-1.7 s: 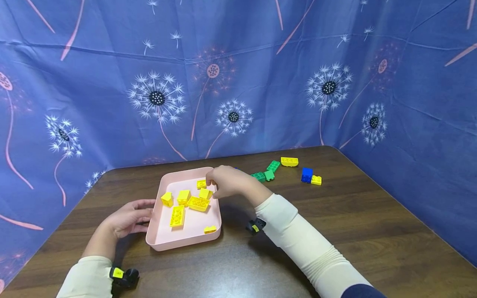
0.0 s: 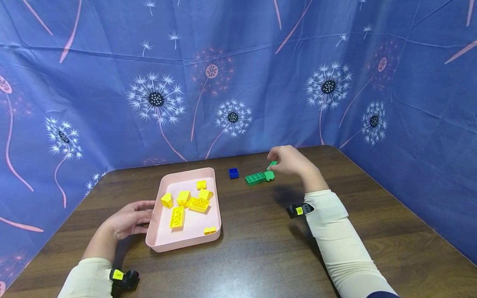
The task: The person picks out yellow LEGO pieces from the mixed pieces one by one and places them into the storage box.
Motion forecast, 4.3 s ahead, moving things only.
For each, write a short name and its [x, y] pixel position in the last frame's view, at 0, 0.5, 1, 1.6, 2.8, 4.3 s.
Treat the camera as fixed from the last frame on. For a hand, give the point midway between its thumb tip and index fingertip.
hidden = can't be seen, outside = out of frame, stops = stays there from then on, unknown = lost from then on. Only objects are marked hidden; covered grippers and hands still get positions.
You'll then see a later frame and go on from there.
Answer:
small yellow square brick: [315, 180] [315, 180] [315, 180] [316, 181] [319, 178] [290, 158]
right hand: [274, 165] [289, 162] [306, 163] [321, 175] [326, 180] [294, 159]

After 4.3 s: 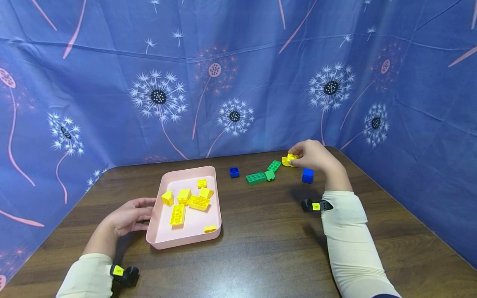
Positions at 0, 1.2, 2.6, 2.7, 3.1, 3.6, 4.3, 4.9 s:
small yellow square brick: [292, 158] [251, 167] [183, 184] [178, 187] [168, 201] [166, 213] stops
right hand: [296, 159] [252, 170] [183, 188] [179, 192] [166, 201] [166, 210] [168, 203] [187, 191]

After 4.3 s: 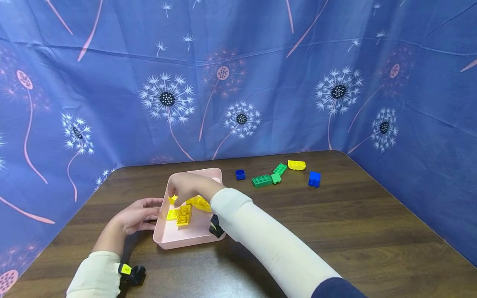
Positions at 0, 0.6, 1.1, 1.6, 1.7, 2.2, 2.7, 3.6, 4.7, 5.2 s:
long yellow curved brick: [297, 166] [297, 166] [297, 166] [297, 166] [297, 166] [297, 166] hidden hidden [293, 174] [292, 175]
right hand: [176, 204] [194, 192] [215, 186] [232, 177] [235, 175] [254, 169] [277, 163] [293, 162] [292, 169] [292, 173]

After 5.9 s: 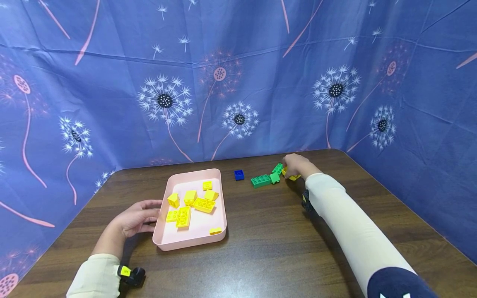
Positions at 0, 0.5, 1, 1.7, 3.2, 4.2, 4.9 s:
long yellow curved brick: [291, 175] [287, 172] [275, 174] [253, 178] [199, 205] [197, 221] [198, 220]
right hand: [290, 173] [286, 172] [275, 175] [252, 180] [196, 210] [195, 221] [199, 216]

